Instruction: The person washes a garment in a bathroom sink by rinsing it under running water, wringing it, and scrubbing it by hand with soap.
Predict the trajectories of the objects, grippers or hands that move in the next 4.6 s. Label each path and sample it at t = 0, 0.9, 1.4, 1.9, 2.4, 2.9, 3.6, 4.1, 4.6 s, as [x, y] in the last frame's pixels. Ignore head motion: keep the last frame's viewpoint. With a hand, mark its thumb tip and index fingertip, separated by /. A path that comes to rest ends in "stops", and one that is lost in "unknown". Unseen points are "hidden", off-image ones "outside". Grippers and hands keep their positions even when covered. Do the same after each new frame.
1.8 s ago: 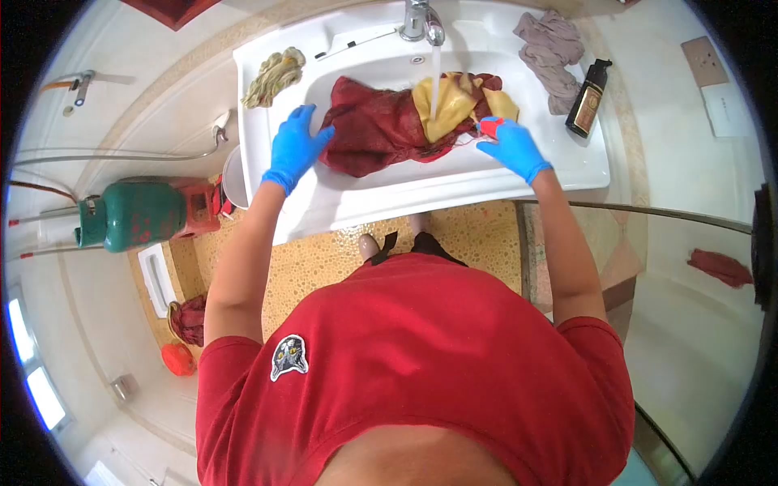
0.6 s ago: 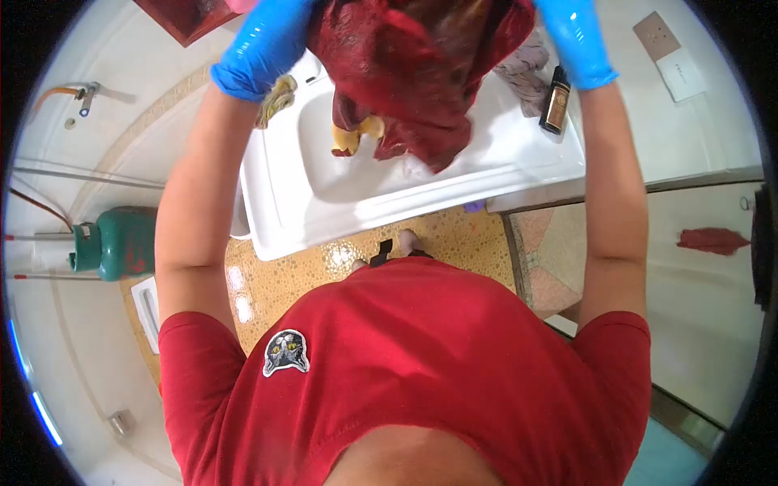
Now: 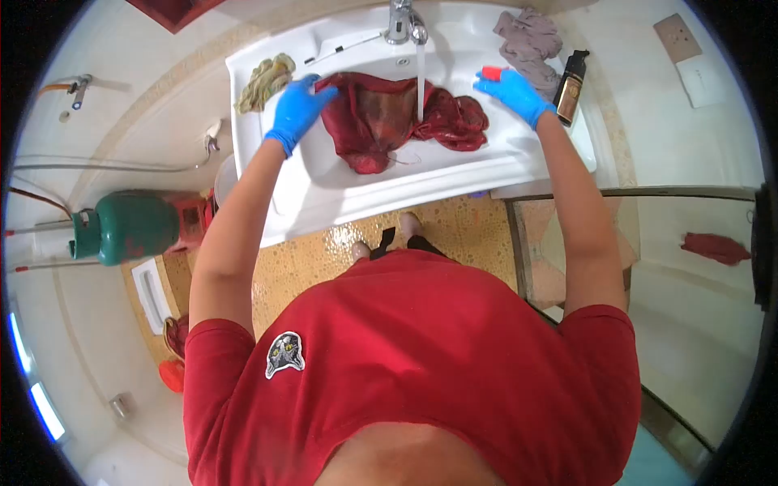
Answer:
dark red and yellow garment: [395, 119] [363, 85] [346, 65] [378, 105] [385, 94] [393, 80] [374, 120] [422, 83] [415, 118]
left hand: [336, 90]/[317, 78] [219, 9]/outside [122, 32]/[142, 12] [271, 60]/[272, 41] unknown
right hand: [474, 85]/[480, 78] [546, 79]/[544, 70] [536, 44]/[538, 35] [299, 143]/[348, 110] unknown

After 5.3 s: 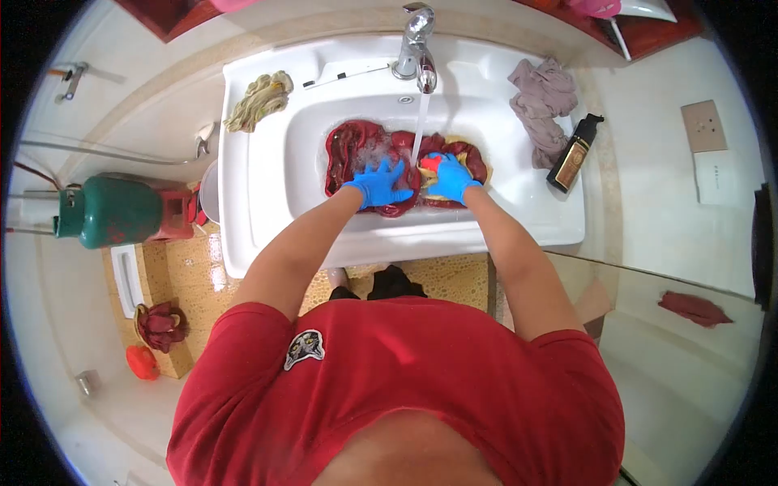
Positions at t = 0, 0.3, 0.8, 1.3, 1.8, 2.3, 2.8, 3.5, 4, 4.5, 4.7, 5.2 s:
dark red and yellow garment: [404, 165] [391, 180] [381, 150] [419, 161] [414, 155] [349, 174] [327, 136] [287, 180] [289, 176] [280, 192] [293, 189] [293, 200]
left hand: [409, 197]/[401, 161] [395, 215]/[395, 180] [283, 65]/[287, 62] [478, 48]/[489, 76] [355, 200]/[353, 190] [340, 215]/[295, 163] [327, 118]/[326, 96] [269, 193]/[265, 166] [215, 195]/[214, 181] [265, 202]/[258, 187] [277, 162]/[277, 167] [284, 178]/[273, 149]
right hand: [429, 189]/[423, 162] [417, 192]/[424, 182] unknown

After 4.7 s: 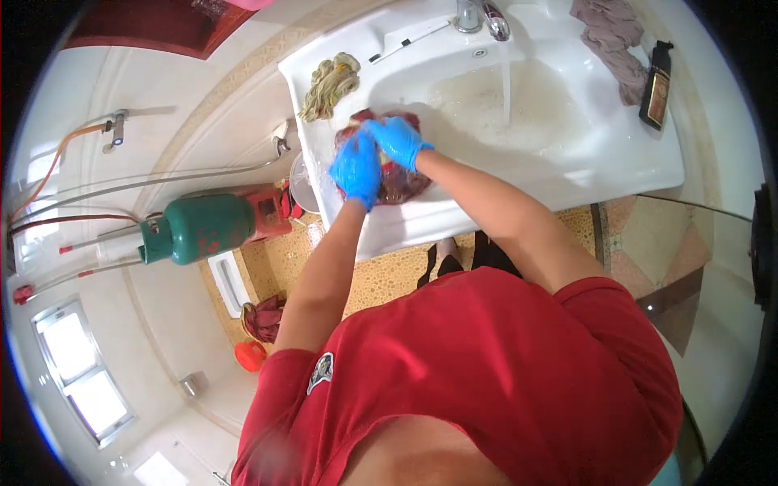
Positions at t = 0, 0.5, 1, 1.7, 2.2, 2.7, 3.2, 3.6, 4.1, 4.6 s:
dark red and yellow garment: [389, 164] [393, 175] [377, 174] [375, 197] [378, 180] [378, 159] [443, 174] [503, 120] [499, 113] [502, 119]
left hand: [366, 141]/[366, 146] [379, 155]/[359, 129] [345, 147]/[345, 143] [369, 211]/[362, 206] [367, 158]/[369, 157] [341, 128]/[353, 127] [349, 125]/[373, 113] [359, 98]/[369, 93] [480, 175]/[474, 140] [468, 112]/[465, 89]
right hand: [363, 130]/[373, 143] [374, 143]/[378, 136] [345, 132]/[358, 141] [361, 199]/[372, 194] [369, 149]/[378, 158] [370, 133]/[376, 125] [496, 136]/[490, 120] [658, 83]/[659, 81] [518, 158]/[506, 127] [563, 85]/[558, 63]

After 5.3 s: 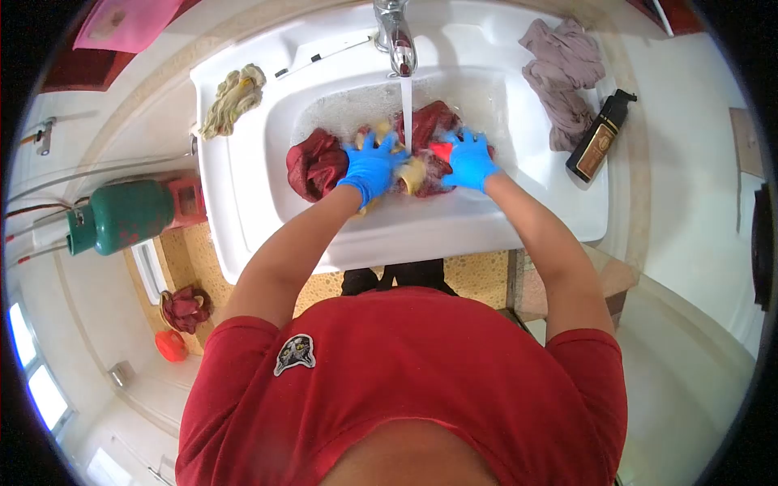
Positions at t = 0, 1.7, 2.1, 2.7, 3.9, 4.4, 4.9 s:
dark red and yellow garment: [395, 156] [311, 193] [384, 163] [412, 135] hidden [361, 264] [305, 127]

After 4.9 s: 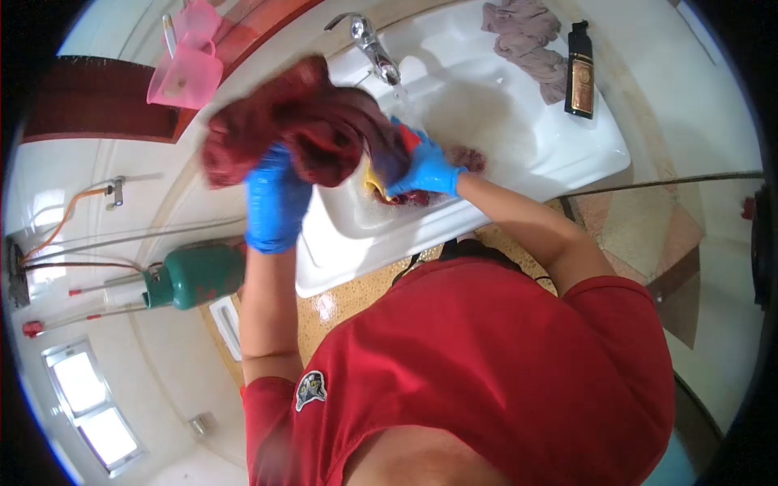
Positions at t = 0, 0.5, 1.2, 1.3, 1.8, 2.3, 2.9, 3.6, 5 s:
dark red and yellow garment: [328, 131] [344, 110] [427, 161] [426, 161] [427, 156] [417, 114] [401, 148] [418, 134] [146, 235]
left hand: [298, 148]/[299, 125] [184, 145]/[194, 119] [429, 187]/[407, 143] [429, 186]/[411, 146] [418, 183]/[405, 157] [352, 239]/[343, 219] [303, 292]/[300, 278] [288, 304]/[285, 295] [307, 412]/[310, 408]
right hand: [388, 187]/[396, 121] [431, 105]/[435, 65] [462, 160]/[437, 130] [457, 158]/[438, 128] [460, 144]/[455, 124] [372, 69]/[331, 24] [358, 106]/[347, 66] [406, 178]/[403, 158] [86, 280]/[81, 263]

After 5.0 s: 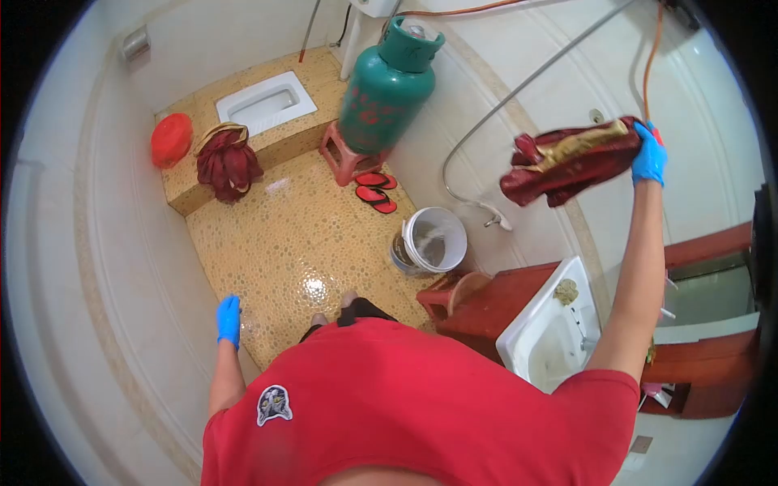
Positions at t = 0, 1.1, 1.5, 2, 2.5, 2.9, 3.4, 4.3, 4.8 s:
dark red and yellow garment: [571, 160] [425, 58] [426, 67] stops
dark red and yellow garment: [227, 162] [227, 162] [227, 162] [231, 162] [227, 149] [228, 138] [252, 96] [553, 341] hidden
left hand: [235, 298]/[238, 297] [195, 199]/[193, 205] [214, 129]/[208, 129] [216, 140]/[208, 130] [208, 129]/[207, 129] [204, 100]/[205, 97] [240, 68]/[253, 61] [615, 317]/[621, 315] unknown
right hand: [638, 123]/[640, 118] [412, 17]/[420, 15] [378, 154]/[377, 159] [336, 225]/[334, 236] [328, 208]/[327, 217] [315, 229]/[314, 239] [295, 220]/[299, 228] [528, 395]/[544, 403] unknown

